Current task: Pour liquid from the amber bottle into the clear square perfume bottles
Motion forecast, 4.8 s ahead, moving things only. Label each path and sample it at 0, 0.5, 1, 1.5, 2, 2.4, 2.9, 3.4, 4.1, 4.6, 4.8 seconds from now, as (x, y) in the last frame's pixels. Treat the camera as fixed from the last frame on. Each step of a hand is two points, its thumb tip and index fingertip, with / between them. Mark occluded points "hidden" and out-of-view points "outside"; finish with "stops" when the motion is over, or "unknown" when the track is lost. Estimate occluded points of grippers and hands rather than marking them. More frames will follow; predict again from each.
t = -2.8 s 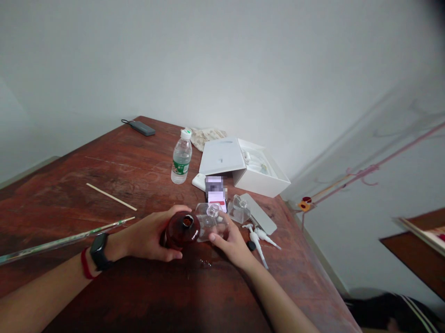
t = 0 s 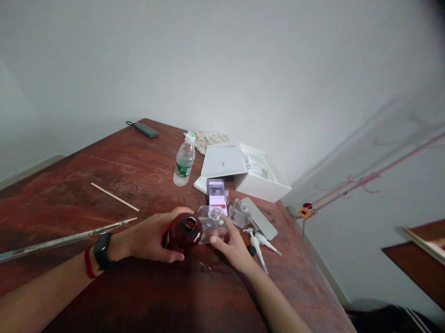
left hand: (181, 261)/(195, 221) (181, 261)/(195, 220) (181, 261)/(195, 220) (181, 261)/(195, 220) (181, 262)/(195, 220) (182, 262)/(195, 220) (182, 262)/(195, 220) (181, 261)/(195, 219) (179, 252)/(189, 212) stops

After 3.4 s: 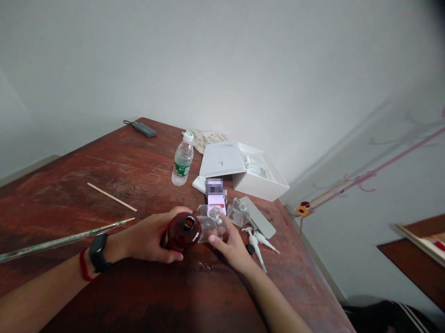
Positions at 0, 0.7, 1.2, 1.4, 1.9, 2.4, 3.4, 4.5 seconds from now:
left hand: (180, 261)/(194, 219) (178, 252)/(188, 211) stops

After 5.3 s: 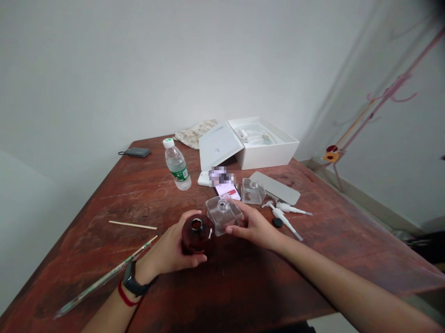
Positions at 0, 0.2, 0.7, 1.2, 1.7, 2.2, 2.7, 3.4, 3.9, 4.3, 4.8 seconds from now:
amber bottle: (198, 235) (199, 235) (199, 235) (200, 236) (200, 235) (200, 236) (200, 236) (200, 236) (196, 232) (181, 223) (177, 216)
left hand: (205, 258)/(201, 214) (205, 259)/(201, 214) (204, 259)/(202, 215) (205, 261)/(202, 215) (207, 262)/(205, 218) (207, 263)/(206, 219) (207, 263)/(207, 219) (206, 263)/(206, 218) (203, 255)/(198, 216) (183, 229)/(181, 199) (180, 217)/(177, 196)

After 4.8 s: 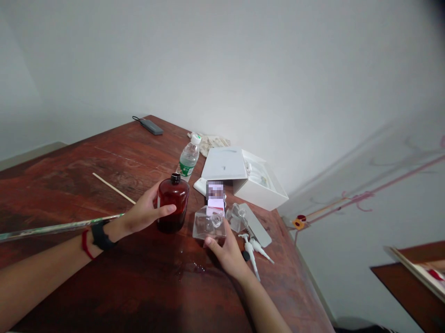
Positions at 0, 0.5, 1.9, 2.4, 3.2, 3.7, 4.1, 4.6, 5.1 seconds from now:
amber bottle: (172, 203) (175, 206) (173, 205) (177, 213) (187, 250) (187, 244) (191, 257) (199, 263) (208, 247)
clear square perfume bottle: (209, 225) (209, 225) (197, 225) (200, 219) stops
left hand: (179, 205)/(179, 185) (182, 214)/(181, 188) (175, 210)/(183, 185) (178, 225)/(187, 195) (177, 288)/(189, 220) (178, 288)/(188, 222) (189, 298)/(200, 233) (181, 304)/(202, 232) (190, 238)/(175, 254)
right hand: (204, 238)/(212, 215) (202, 240)/(212, 216) (202, 235)/(204, 223) (216, 225)/(220, 235) (218, 223)/(221, 240) (191, 299)/(204, 226) (187, 308)/(200, 227) (186, 307)/(197, 234) (196, 283)/(202, 236)

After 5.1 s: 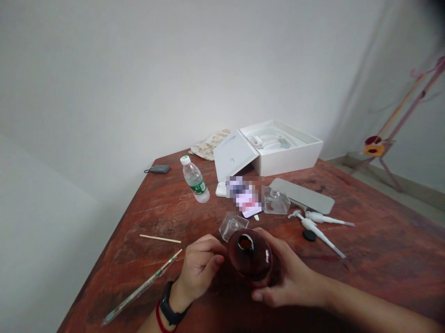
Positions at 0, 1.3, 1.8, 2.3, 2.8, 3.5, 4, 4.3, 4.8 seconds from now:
amber bottle: (250, 257) (245, 258) (243, 258) (248, 244) (247, 249) (248, 255) (252, 235) (252, 235) (250, 239)
clear square perfume bottle: (233, 228) (233, 228) (233, 226) (230, 226) (226, 225) (217, 232) (207, 229) (211, 234) (215, 235)
left hand: (222, 260)/(226, 278) (221, 247)/(228, 228) (225, 248)/(232, 233) (225, 246)/(227, 230) (228, 241)/(222, 227) (224, 241)/(213, 222) (213, 240)/(202, 214) (215, 245)/(210, 219) (218, 247)/(215, 218)
right hand: (255, 304)/(240, 247) (248, 301)/(237, 243) (248, 301)/(237, 242) (246, 280)/(241, 231) (246, 289)/(240, 236) (246, 298)/(238, 241) (246, 265)/(244, 222) (246, 263)/(244, 221) (245, 268)/(243, 224)

